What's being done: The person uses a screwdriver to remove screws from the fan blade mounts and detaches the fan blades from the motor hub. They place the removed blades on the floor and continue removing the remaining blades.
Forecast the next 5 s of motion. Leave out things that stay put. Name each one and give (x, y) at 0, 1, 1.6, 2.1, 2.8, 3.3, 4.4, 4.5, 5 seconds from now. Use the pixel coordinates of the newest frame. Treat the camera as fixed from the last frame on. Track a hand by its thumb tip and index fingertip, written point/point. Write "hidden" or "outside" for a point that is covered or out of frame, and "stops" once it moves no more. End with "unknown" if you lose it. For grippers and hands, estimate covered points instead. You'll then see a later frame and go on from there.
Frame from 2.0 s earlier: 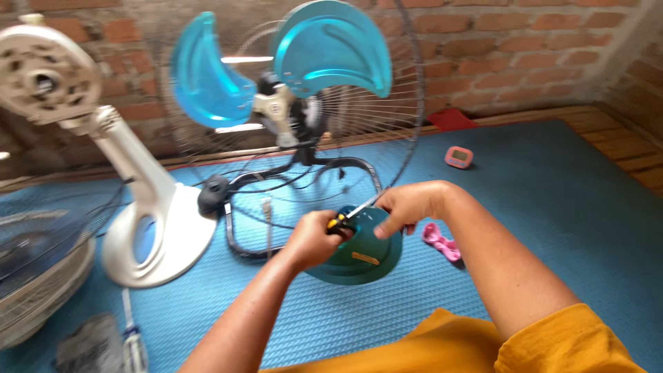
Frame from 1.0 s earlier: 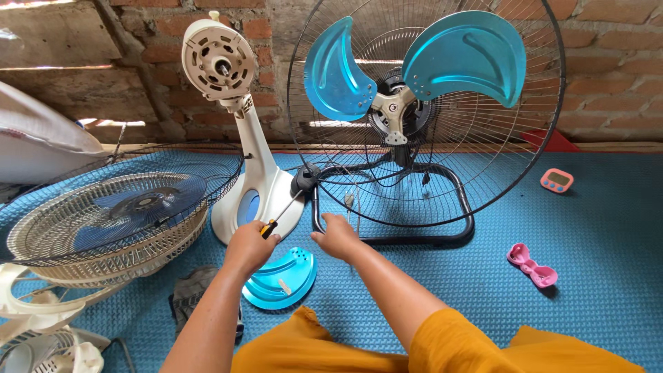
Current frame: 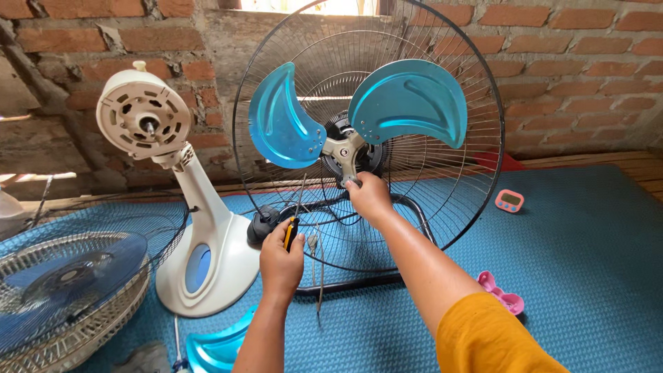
yellow and black screwdriver: (293, 225) (297, 227) (300, 215) (296, 213) (295, 211) (292, 200) (301, 201) stops
blue fan blade: (408, 102) (324, 207) (318, 209) stops
three-armed metal fan hub: (344, 152) (342, 149) (331, 153) stops
left hand: (301, 232)/(289, 218) (302, 237)/(295, 227) (298, 225)/(294, 212) (292, 222)/(291, 209) (292, 221)/(291, 207) (285, 207)/(280, 193) (290, 199)/(286, 203) (289, 206)/(279, 207) (289, 201)/(282, 199)
right hand: (348, 183)/(354, 183) (375, 144)/(368, 136) (339, 173)/(343, 145) stops

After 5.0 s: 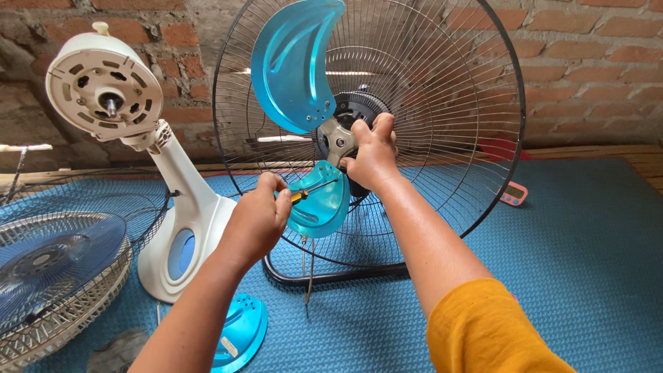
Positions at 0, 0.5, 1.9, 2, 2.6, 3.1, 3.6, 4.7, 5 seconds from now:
yellow and black screwdriver: (300, 195) (302, 190) (295, 189) (295, 190) (297, 192) (295, 189) (293, 188) (293, 191) (286, 204)
left hand: (286, 194)/(279, 191) (294, 187)/(283, 190) (291, 189)/(273, 169) (286, 188)/(270, 177) (290, 191)/(274, 179) (292, 190)/(272, 178) (285, 186)/(272, 177) (286, 191)/(273, 180) (272, 191)/(262, 190)
right hand: (343, 164)/(354, 131) (343, 165)/(355, 132) (344, 165)/(355, 133) (344, 165)/(356, 133) (345, 166)/(356, 134) (344, 165)/(356, 134) (344, 165)/(354, 133) (337, 183)/(338, 179) (337, 181)/(340, 177)

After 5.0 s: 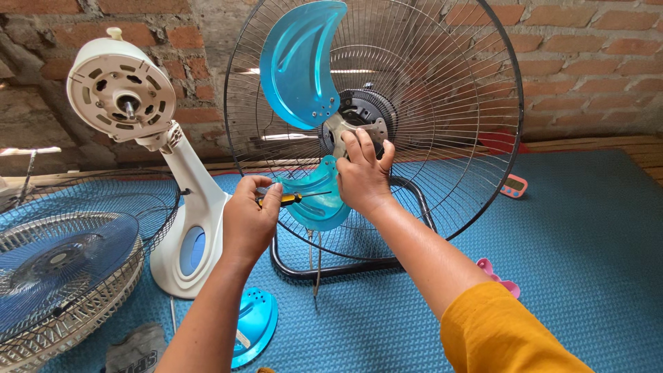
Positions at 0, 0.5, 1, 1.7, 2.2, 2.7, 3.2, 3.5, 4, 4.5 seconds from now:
yellow and black screwdriver: (292, 198) (288, 203) (288, 209) (276, 221) (357, 223) (478, 233) (485, 257) (483, 258) (497, 259) (394, 211)
left hand: (279, 186)/(269, 185) (274, 193)/(264, 191) (276, 199)/(267, 199) (260, 218)/(257, 220) (345, 215)/(340, 217) (470, 225)/(463, 225) (479, 248)/(478, 245) (479, 250)/(477, 248) (490, 247)/(487, 243) (373, 206)/(375, 204)
right hand: (340, 176)/(343, 172) (346, 177)/(344, 175) (342, 177)/(342, 176) (330, 202)/(324, 200) (407, 219)/(417, 219) (522, 229)/(526, 230) (501, 264)/(500, 262) (492, 259)/(491, 252) (527, 217)/(531, 210) (500, 155)/(508, 151)

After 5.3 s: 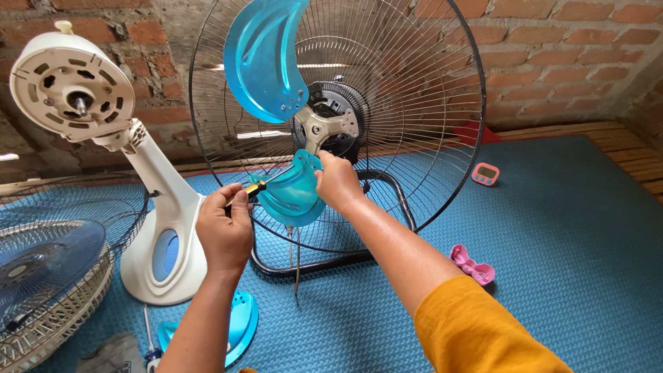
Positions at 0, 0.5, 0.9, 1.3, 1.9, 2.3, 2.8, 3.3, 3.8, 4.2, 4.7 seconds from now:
yellow and black screwdriver: (255, 190) (270, 186) (282, 184) (279, 184) (274, 180) stops
blue fan blade: (293, 193) (324, 202) (332, 200) (331, 201) (329, 200) stops
left hand: (242, 192)/(240, 187) (258, 189)/(258, 184) (268, 186)/(267, 183) (264, 185)/(265, 183) (264, 186)/(258, 176) (262, 176)/(252, 181) (260, 182)/(250, 178) (262, 179)/(249, 172) (264, 180)/(248, 170) stops
right hand: (315, 172)/(319, 163) (339, 166)/(327, 150) (341, 161)/(331, 148) (340, 163)/(333, 148) (339, 164)/(328, 151) stops

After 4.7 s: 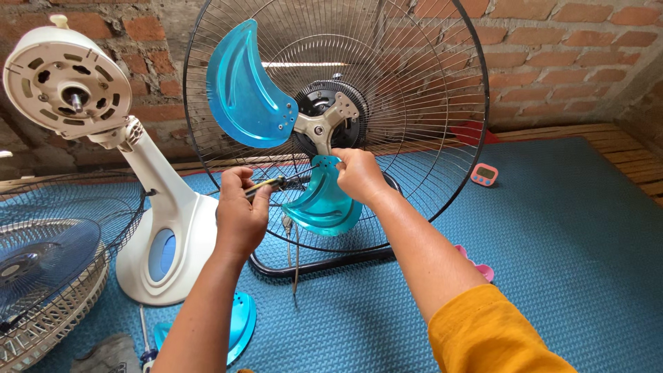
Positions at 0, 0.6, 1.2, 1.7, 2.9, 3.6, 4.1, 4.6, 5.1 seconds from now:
left hand: (266, 187)/(250, 174) (263, 186)/(247, 178) (266, 189)/(256, 181) (264, 190)/(250, 184) (259, 175)/(258, 178) (274, 182)/(257, 162) (266, 188)/(253, 168) (272, 183)/(255, 166) (259, 173)/(265, 187)
right hand: (340, 165)/(327, 151) (336, 164)/(331, 150) (324, 172)/(319, 165) (321, 168)/(319, 163) (321, 172)/(318, 164) (321, 171)/(318, 163) (321, 172)/(318, 163) (321, 171)/(319, 163) (320, 174)/(319, 169)

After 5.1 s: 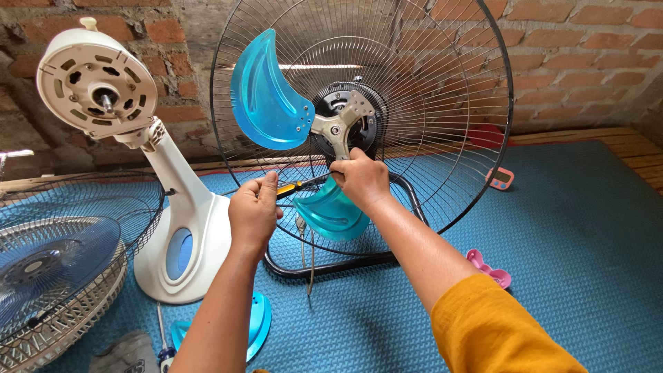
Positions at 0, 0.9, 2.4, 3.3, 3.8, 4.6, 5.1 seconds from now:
yellow and black screwdriver: (290, 189) (294, 205) (209, 255) (421, 214) (479, 240) (471, 248) (487, 242)
blue fan blade: (331, 211) (348, 248) (234, 313) stops
left hand: (274, 173)/(279, 187) (278, 217)/(291, 199) (195, 264)/(203, 253) (408, 222)/(406, 207) (473, 240)/(465, 232) (466, 248)/(460, 241) (483, 245)/(477, 234)
right hand: (334, 175)/(332, 170) (348, 201)/(350, 194) (265, 255)/(270, 250) (482, 210)/(487, 208) (519, 248)/(519, 243) (491, 261)/(490, 255) (503, 250)/(511, 239)

